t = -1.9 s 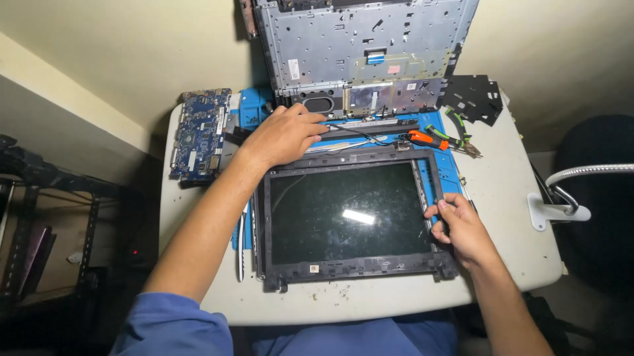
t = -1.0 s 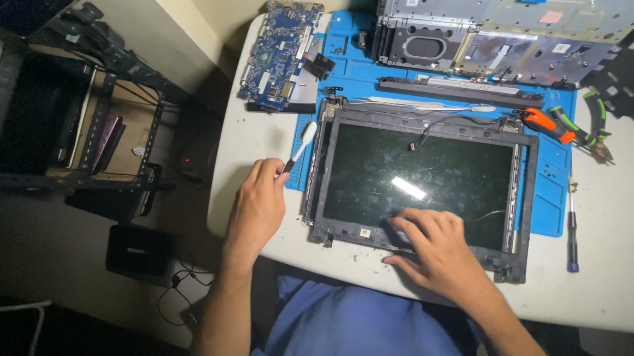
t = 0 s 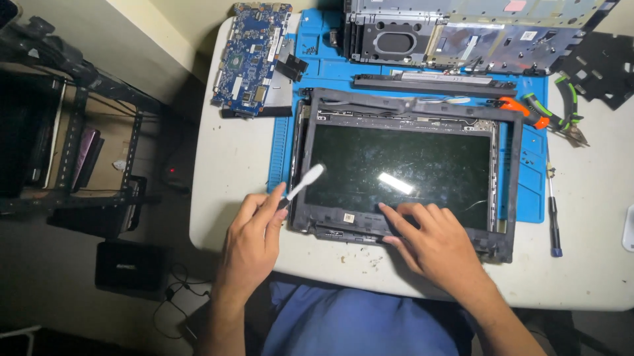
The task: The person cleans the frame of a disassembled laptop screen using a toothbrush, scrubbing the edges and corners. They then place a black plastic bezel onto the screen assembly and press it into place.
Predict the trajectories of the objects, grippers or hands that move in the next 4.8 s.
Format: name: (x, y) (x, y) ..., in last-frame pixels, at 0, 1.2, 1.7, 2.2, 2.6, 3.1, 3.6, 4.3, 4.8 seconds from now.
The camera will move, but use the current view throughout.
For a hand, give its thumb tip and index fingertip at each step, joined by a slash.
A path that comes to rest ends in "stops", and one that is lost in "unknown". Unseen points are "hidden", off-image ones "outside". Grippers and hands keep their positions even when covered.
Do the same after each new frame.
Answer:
white and black toothbrush: (297, 189) (303, 227) (290, 237) (274, 240) (282, 249) (296, 263) (286, 259) (285, 258) (284, 265)
black plastic screen bezel: (406, 173) (405, 182) (405, 183) (408, 186) stops
left hand: (281, 214)/(283, 184) (273, 232)/(289, 235) (261, 243)/(277, 235) (239, 249)/(264, 238) (251, 261)/(269, 250) (276, 293)/(287, 274) (264, 289)/(273, 267) (262, 277)/(281, 262) (254, 288)/(276, 270)
right hand: (386, 239)/(382, 206) (376, 244)/(381, 228) (376, 246)/(382, 233) (364, 254)/(354, 222) (328, 241)/(323, 226) stops

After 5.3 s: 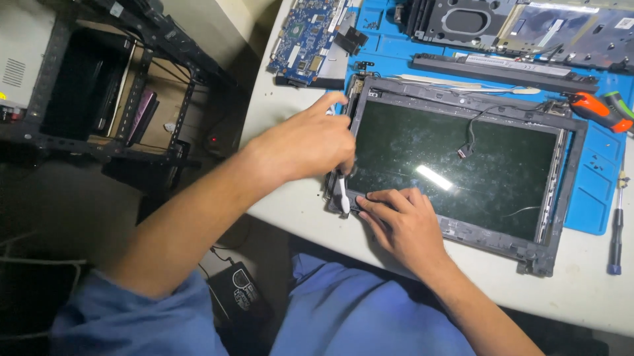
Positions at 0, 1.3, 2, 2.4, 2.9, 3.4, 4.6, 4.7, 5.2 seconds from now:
white and black toothbrush: (342, 186) (333, 135) (374, 112) (392, 121) (329, 107) (330, 145) (353, 159) (353, 158) (323, 145)
black plastic screen bezel: (457, 175) (452, 183) (451, 186) (446, 185) (448, 186) (451, 183) (439, 184) (434, 184) (426, 174)
left hand: (343, 150)/(344, 172) (311, 135)/(324, 132) (342, 121)/(366, 111) (360, 145)/(384, 127) (311, 137)/(321, 112) (302, 159)/(322, 143) (346, 179)/(332, 170) (341, 180)/(333, 169) (325, 173)/(316, 159)
right hand: (365, 213)/(362, 205) (380, 221)/(361, 212) (377, 234)/(396, 205) (465, 173)/(518, 131) (470, 170)/(520, 126) (471, 170)/(520, 125) (552, 217)/(568, 213) (548, 217)/(564, 215) (541, 198)/(541, 199)

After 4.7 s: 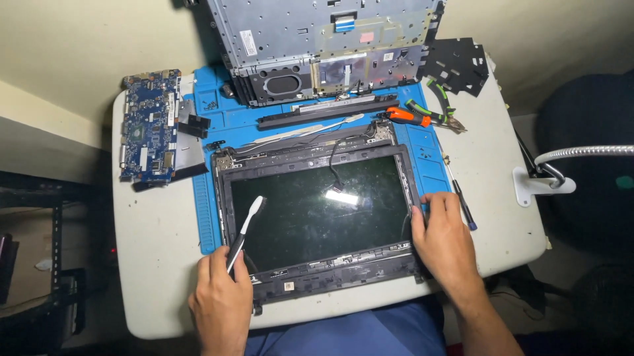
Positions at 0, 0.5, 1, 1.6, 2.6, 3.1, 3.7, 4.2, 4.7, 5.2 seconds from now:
white and black toothbrush: (244, 231) (207, 233) (377, 258) (387, 269) (368, 187) (344, 151) (313, 177) (277, 196) (324, 171) (287, 176)
black plastic screen bezel: (321, 224) (309, 221) (305, 221) (307, 228) (304, 221) (303, 243) (307, 245) (308, 238) (307, 241) (310, 237)
left hand: (240, 258)/(228, 250) (220, 260)/(206, 250) (325, 271)/(366, 259) (358, 272)/(373, 271) (336, 201)/(357, 196) (315, 166)/(333, 162) (281, 195)/(303, 186) (246, 216)/(268, 205) (295, 184)/(314, 179) (257, 190)/(274, 189)
right hand: (415, 211)/(424, 204) (402, 200)/(404, 199) (384, 202)/(385, 166) (392, 196)/(383, 172) (382, 208)/(386, 172) (391, 243)/(391, 157) (356, 219)/(362, 160) (345, 218)/(353, 166) (347, 222)/(364, 170) (347, 217)/(367, 171)

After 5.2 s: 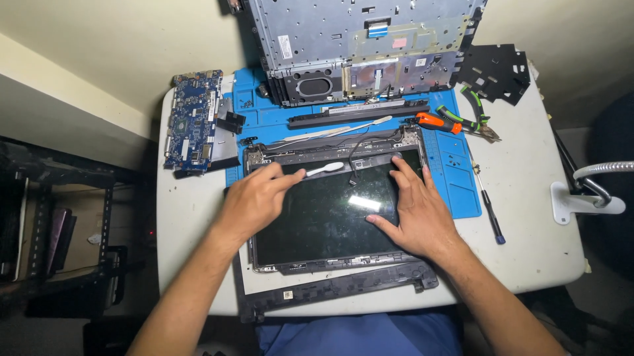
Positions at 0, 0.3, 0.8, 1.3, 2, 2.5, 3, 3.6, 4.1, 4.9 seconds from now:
white and black toothbrush: (311, 173) (319, 172) (377, 162) (378, 156) (395, 214) (398, 230) (392, 238) (386, 255) (333, 272) (275, 286)
black plastic screen bezel: (329, 233) (328, 233) (327, 221) (324, 223) (324, 222) (323, 218) (322, 216) (324, 217) (322, 218) (318, 220)
left hand: (282, 184)/(298, 184) (292, 182)/(305, 183) (349, 172)/(366, 172) (349, 166)/(366, 166) (363, 219)/(380, 218) (363, 235)/(385, 232) (358, 242)/(377, 242) (351, 256)/(371, 259) (296, 278)/(323, 271) (234, 300)/(262, 285)
right hand: (367, 217)/(389, 174) (367, 219)/(388, 174) (365, 223)/(402, 176) (407, 239)/(417, 147) (406, 191)/(410, 161) (401, 203)/(408, 160) (403, 204)/(408, 161) (404, 206)/(409, 163) (405, 204)/(407, 158) (342, 295)/(342, 254)

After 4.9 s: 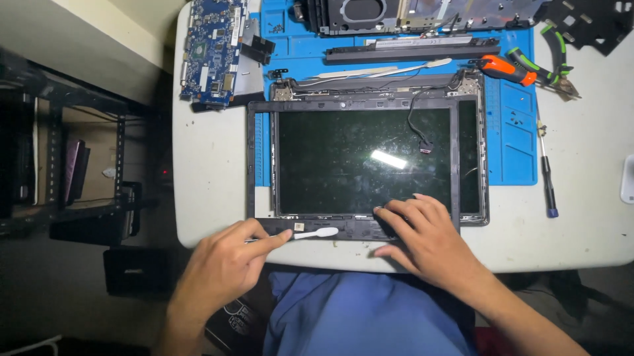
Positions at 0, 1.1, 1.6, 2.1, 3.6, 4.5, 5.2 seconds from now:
white and black toothbrush: (301, 235) (283, 234) (281, 236) (293, 233) (273, 235) (294, 235) (312, 228)
black plastic screen bezel: (354, 170) (357, 167) (357, 167) (356, 166) (358, 165) (360, 165) (332, 164)
left hand: (258, 246)/(288, 234) (237, 246)/(268, 229) (238, 251)/(266, 234) (243, 245)/(279, 230) (228, 244)/(260, 233) (250, 243)/(281, 232) (260, 245)/(299, 224)
right hand: (373, 253)/(377, 210) (380, 238)/(380, 214) (378, 238)/(382, 216) (378, 237)/(383, 216) (381, 240)/(384, 212) (382, 241)/(382, 215) (422, 248)/(422, 207)

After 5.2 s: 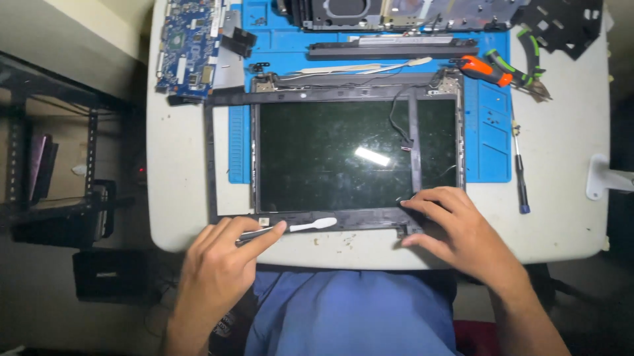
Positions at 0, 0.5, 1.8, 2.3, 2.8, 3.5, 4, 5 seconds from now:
white and black toothbrush: (294, 227) (325, 239) (352, 234) (346, 238) (319, 239) (246, 240) (220, 250) (262, 216)
black plastic screen bezel: (314, 162) (320, 169) (322, 169) (322, 171) (322, 172) (326, 172) (323, 176) (329, 178)
left hand: (240, 244)/(281, 223) (275, 251)/(315, 235) (299, 247)/(341, 231) (289, 252)/(334, 234) (266, 252)/(309, 235) (202, 260)/(230, 238) (176, 272)/(206, 249) (221, 229)/(248, 214)
right hand: (403, 246)/(403, 205) (409, 241)/(411, 214) (407, 237)/(412, 213) (407, 237)/(412, 212) (407, 233)/(411, 214) (410, 235)/(414, 216) (331, 240)/(325, 217) (338, 244)/(339, 232)

